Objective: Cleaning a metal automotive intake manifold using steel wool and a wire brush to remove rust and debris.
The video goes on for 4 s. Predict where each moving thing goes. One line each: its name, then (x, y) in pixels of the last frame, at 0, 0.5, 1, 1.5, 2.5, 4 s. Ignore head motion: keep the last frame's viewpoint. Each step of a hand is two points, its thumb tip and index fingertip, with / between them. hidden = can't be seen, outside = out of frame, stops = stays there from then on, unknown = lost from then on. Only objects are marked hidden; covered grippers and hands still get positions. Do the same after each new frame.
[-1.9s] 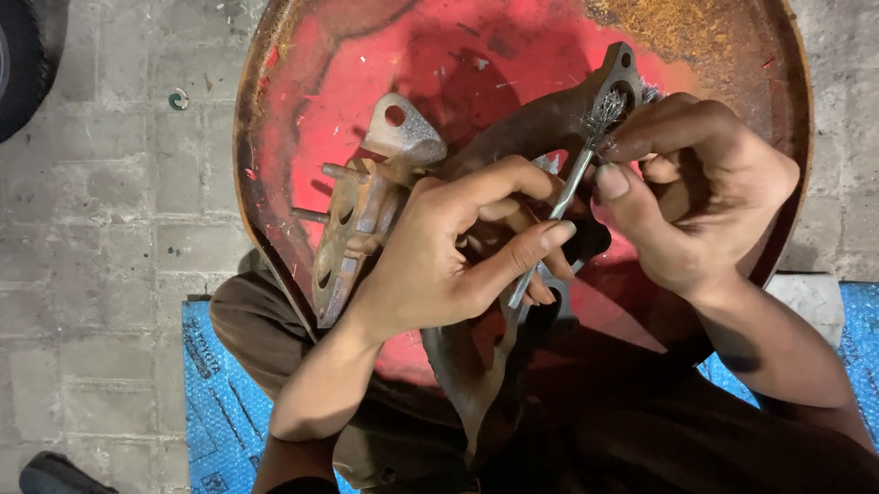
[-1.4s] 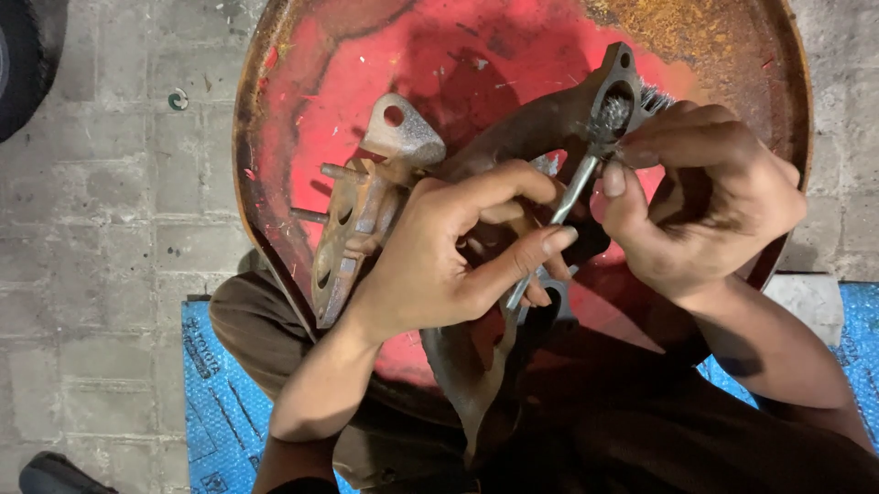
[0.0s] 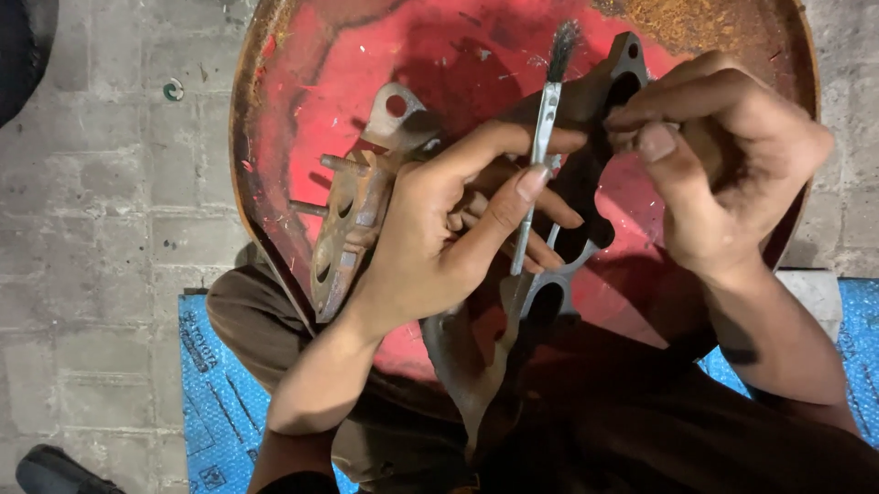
small metal-handled wire brush: (540, 148) (558, 170) (561, 175) (567, 179) (560, 175) (555, 175)
left hand: (536, 186)/(568, 143) (553, 208)/(578, 174) (553, 217)/(563, 185) (559, 225)/(566, 196) (556, 217)/(563, 189) (546, 205)/(569, 175)
right hand: (639, 129)/(645, 119) (632, 111)/(683, 81) (592, 146)/(647, 124) (597, 138)/(625, 138) (608, 130)/(638, 128) (616, 149)/(650, 144)

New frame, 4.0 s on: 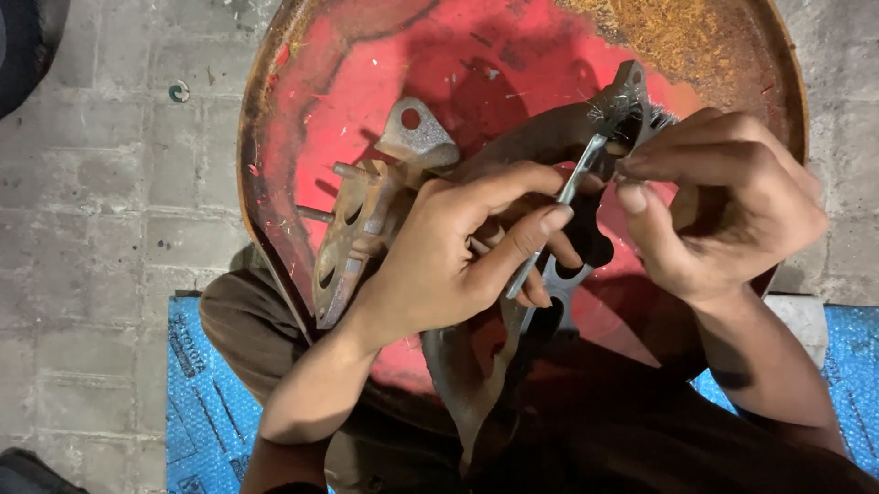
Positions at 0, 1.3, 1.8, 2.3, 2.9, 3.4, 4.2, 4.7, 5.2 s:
small metal-handled wire brush: (566, 196) (572, 203) (574, 202) (578, 206) (579, 209) (579, 207) (578, 209) (581, 213) (585, 220)
left hand: (557, 225)/(579, 197) (570, 234)/(579, 199) (566, 236)/(576, 187) (569, 240)/(585, 193) (569, 245)/(586, 195) (569, 245)/(585, 187) (570, 245)/(582, 206) (570, 251)/(584, 208) (571, 256)/(591, 217)
right hand: (620, 174)/(653, 171) (620, 199)/(665, 160) (593, 197)/(656, 164) (583, 194)/(657, 172) (607, 196)/(657, 176) (609, 186)/(664, 174) (585, 192)/(648, 176) (583, 199)/(649, 177) (599, 208)/(653, 189)

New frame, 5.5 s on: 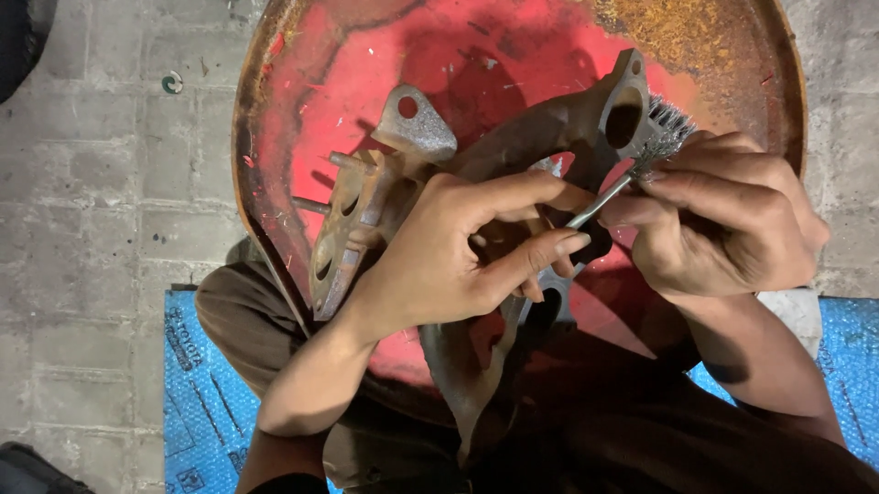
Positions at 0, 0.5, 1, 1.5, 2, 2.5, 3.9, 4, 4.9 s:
small metal-handled wire brush: (588, 211) (591, 214) (579, 198) (578, 197) (576, 195) (577, 196) (582, 204) (579, 199) (577, 193)
left hand: (575, 250)/(594, 206) (576, 250)/(590, 218) (573, 233)/(585, 205) (570, 233)/(576, 202) (570, 230)/(576, 194) (569, 232)/(576, 204) (571, 245)/(580, 202) (571, 237)/(578, 198) (570, 229)/(576, 194)
right hand: (608, 193)/(658, 180) (639, 173)/(677, 179) (638, 154)/(660, 164) (617, 172)/(659, 162) (618, 158)/(654, 160) (630, 153)/(667, 155) (645, 163)/(669, 172) (634, 158)/(668, 160) (621, 151)/(666, 155)

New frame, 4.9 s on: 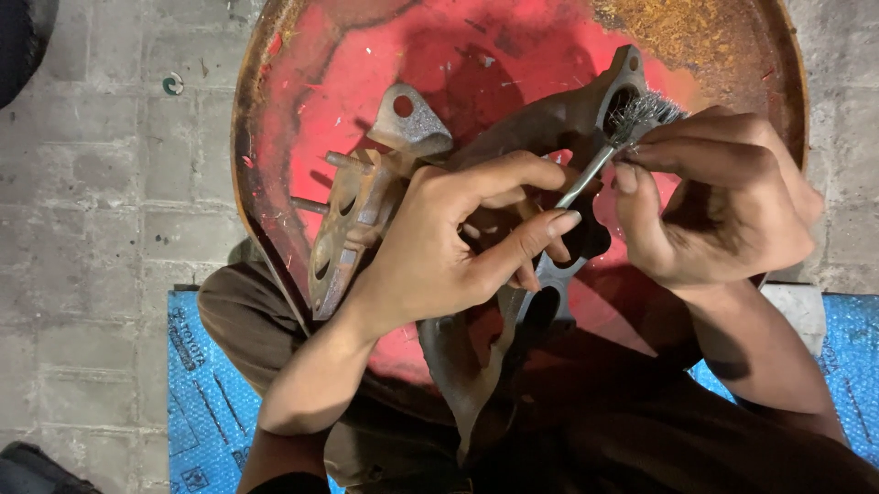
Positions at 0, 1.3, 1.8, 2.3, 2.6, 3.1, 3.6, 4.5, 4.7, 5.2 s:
right hand: (618, 149)/(663, 153) (617, 158)/(653, 154) (612, 148)/(666, 133) (600, 147)/(624, 166) (595, 147)/(620, 163) (609, 159)/(628, 169) (624, 152)/(667, 141) (636, 142)/(656, 135) (632, 145)/(652, 134) (639, 157)/(662, 152)

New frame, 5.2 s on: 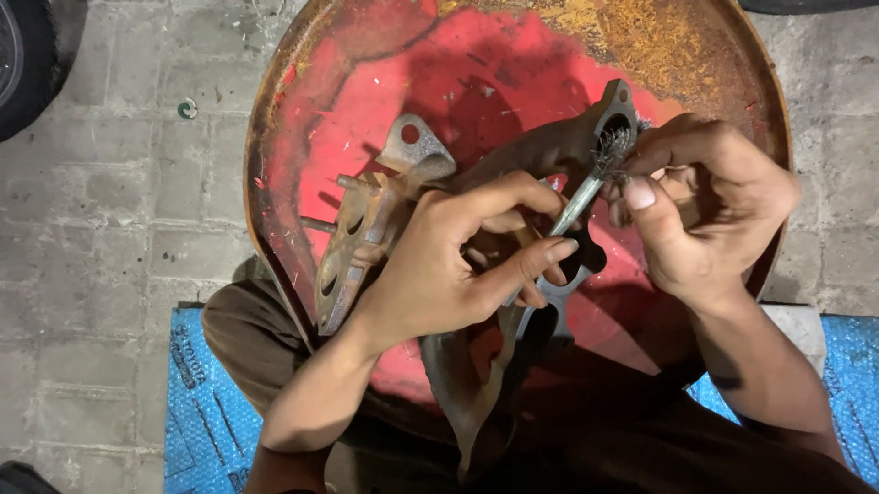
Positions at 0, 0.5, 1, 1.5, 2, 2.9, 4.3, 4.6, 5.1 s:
left hand: (565, 259)/(568, 229) (563, 251)/(561, 222) (564, 255)/(560, 226) (564, 255)/(562, 230) (562, 250)/(560, 228) (562, 249)/(559, 218) (557, 241)/(578, 211) (556, 239)/(571, 210) (558, 241)/(564, 208)
right hand: (626, 181)/(648, 176) (613, 175)/(646, 170) (621, 165)/(644, 156) (627, 166)/(644, 169) (602, 192)/(630, 179) (616, 169)/(640, 164) (616, 165)/(642, 162) (614, 192)/(643, 166) (616, 208)/(640, 181)

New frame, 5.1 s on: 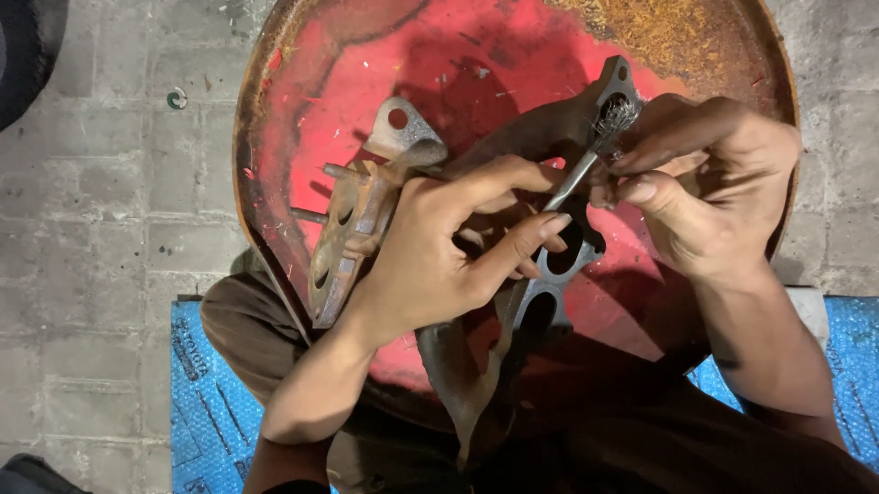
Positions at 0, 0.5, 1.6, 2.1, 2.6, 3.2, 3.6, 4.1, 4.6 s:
right hand: (618, 194)/(645, 164) (620, 183)/(638, 170) (600, 176)/(641, 166) (622, 173)/(649, 149) (632, 175)/(627, 152) (625, 192)/(627, 171) (618, 191)/(631, 170) (627, 197)/(635, 167) (642, 160)/(635, 164)

